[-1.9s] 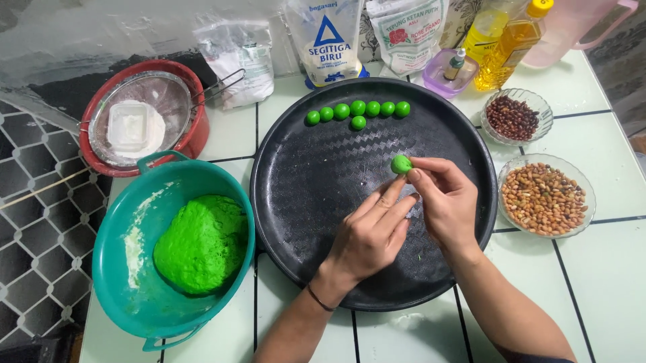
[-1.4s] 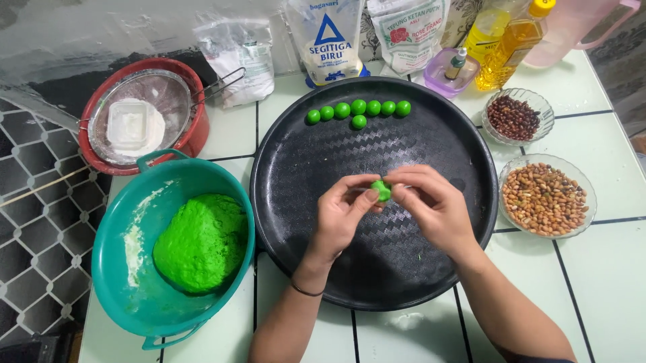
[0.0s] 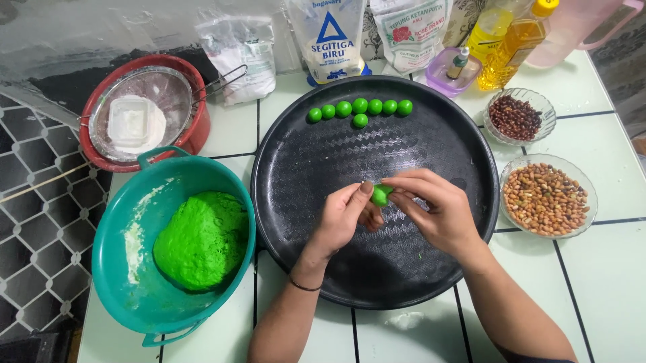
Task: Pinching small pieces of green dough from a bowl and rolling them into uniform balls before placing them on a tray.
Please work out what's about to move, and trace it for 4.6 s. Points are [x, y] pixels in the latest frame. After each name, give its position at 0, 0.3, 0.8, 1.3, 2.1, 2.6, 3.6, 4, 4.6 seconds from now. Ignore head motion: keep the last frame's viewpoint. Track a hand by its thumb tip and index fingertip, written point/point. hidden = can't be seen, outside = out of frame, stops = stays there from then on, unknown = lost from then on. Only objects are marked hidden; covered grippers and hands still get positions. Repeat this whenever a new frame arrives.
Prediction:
left hand: [369, 185]/[382, 201] [378, 190]/[384, 206] [376, 193]/[378, 184] [384, 203]/[376, 186] [380, 203]/[376, 184] [386, 204]/[381, 177] [377, 197]/[375, 183] [381, 208]/[381, 193] [391, 208]/[384, 195]

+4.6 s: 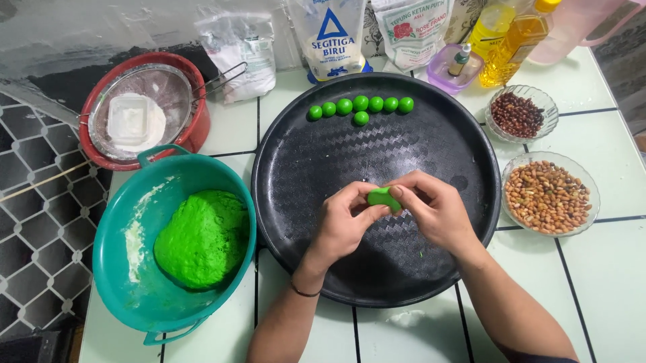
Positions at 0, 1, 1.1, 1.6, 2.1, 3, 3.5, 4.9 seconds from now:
small green dough ball: [384, 199] [378, 192] [379, 191] [369, 190] [378, 188] [370, 181] [370, 185] [370, 189]
left hand: [393, 207]/[386, 193] [365, 187]/[371, 185] [365, 188]/[373, 188] [370, 190]/[371, 180] [373, 185]/[376, 183] [377, 187]/[370, 173] [367, 179]/[368, 181] [370, 177]/[372, 173]
right hand: [395, 186]/[384, 185] [384, 198]/[379, 178] [387, 193]/[381, 179] [401, 189]/[394, 169] [384, 186]/[378, 171] [385, 184]/[378, 173] [378, 189]/[373, 173] [376, 187]/[375, 173]

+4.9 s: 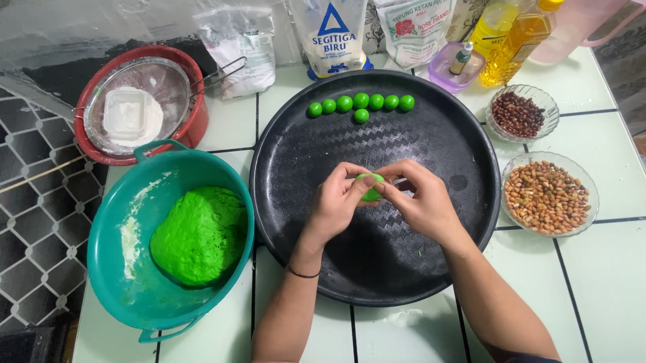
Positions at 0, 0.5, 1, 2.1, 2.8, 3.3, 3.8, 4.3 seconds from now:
left hand: [371, 175]/[372, 170] [370, 180]/[370, 172] [361, 173]/[370, 176] [364, 177]/[375, 159] [374, 188]/[376, 181] [370, 180]/[376, 181] [368, 178]/[377, 181] [366, 175]/[382, 164]
right hand: [376, 184]/[376, 171] [380, 183]/[377, 170] [379, 187]/[379, 176] [388, 184]/[382, 169] [382, 187]/[380, 167] [380, 189]/[375, 170] [390, 180]/[386, 171] [394, 183]/[385, 170]

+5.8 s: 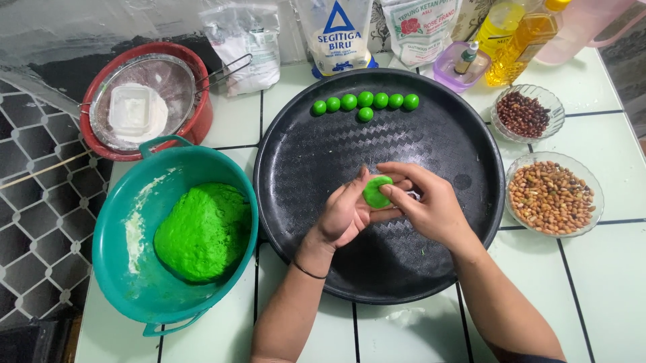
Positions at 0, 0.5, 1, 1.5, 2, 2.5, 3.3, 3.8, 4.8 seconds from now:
small green dough ball: [378, 192] [374, 188] [376, 190] [374, 190] [355, 197] hidden hidden hidden hidden
left hand: [365, 168]/[401, 177] [364, 166]/[396, 169] [362, 166]/[397, 169] [361, 167]/[391, 164] [326, 161]/[378, 150] [338, 194]/[367, 154] [336, 198]/[355, 151] [360, 173]/[390, 151] [333, 176]/[384, 149]
right hand: [384, 187]/[380, 163] [386, 183]/[383, 158] [387, 189]/[379, 173] [384, 188]/[380, 174] [367, 212]/[360, 198] [327, 240]/[322, 176] [339, 275]/[331, 196] [344, 257]/[338, 179] [345, 266]/[334, 192]

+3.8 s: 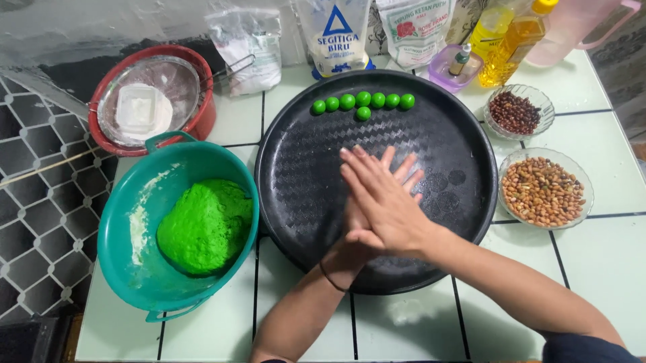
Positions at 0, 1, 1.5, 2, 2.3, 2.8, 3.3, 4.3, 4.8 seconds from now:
left hand: [360, 166]/[389, 147] [334, 167]/[383, 143] [337, 169]/[384, 149] [352, 213]/[347, 156] [354, 185]/[399, 161] [358, 173]/[391, 140] [366, 167]/[402, 148] [356, 165]/[390, 138] [351, 170]/[377, 136]
right hand: [345, 241]/[339, 167] [346, 251]/[335, 180] [344, 253]/[328, 201] [344, 263]/[329, 203] [352, 240]/[341, 178] [348, 256]/[336, 192] [366, 204]/[356, 145] [356, 180]/[350, 133] [345, 223]/[339, 167]

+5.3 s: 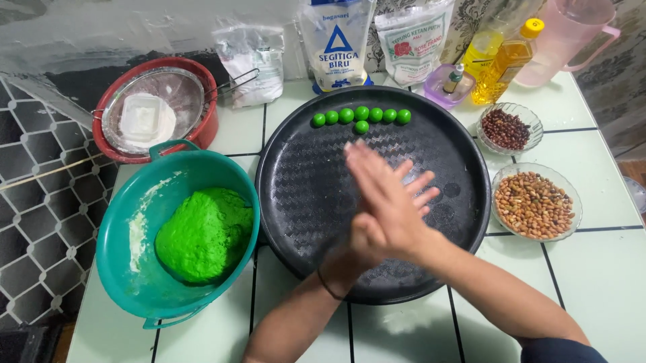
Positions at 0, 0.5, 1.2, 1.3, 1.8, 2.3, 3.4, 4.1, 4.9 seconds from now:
small green dough ball: hidden hidden hidden hidden [366, 215] [364, 214] [366, 217] [379, 223] [378, 203]
left hand: [350, 194]/[371, 148] [345, 162]/[379, 143] [347, 213]/[350, 161] [349, 182]/[373, 151] [332, 172]/[381, 148] [329, 176]/[381, 156] [329, 173]/[381, 153] [346, 173]/[400, 155] [347, 174]/[388, 156]
right hand: [341, 243]/[334, 180] [350, 228]/[344, 168] [343, 240]/[331, 178] [352, 236]/[337, 176] [375, 227]/[360, 197] [370, 227]/[367, 204] [391, 232]/[373, 212] [380, 227]/[374, 208] [382, 233]/[376, 199]

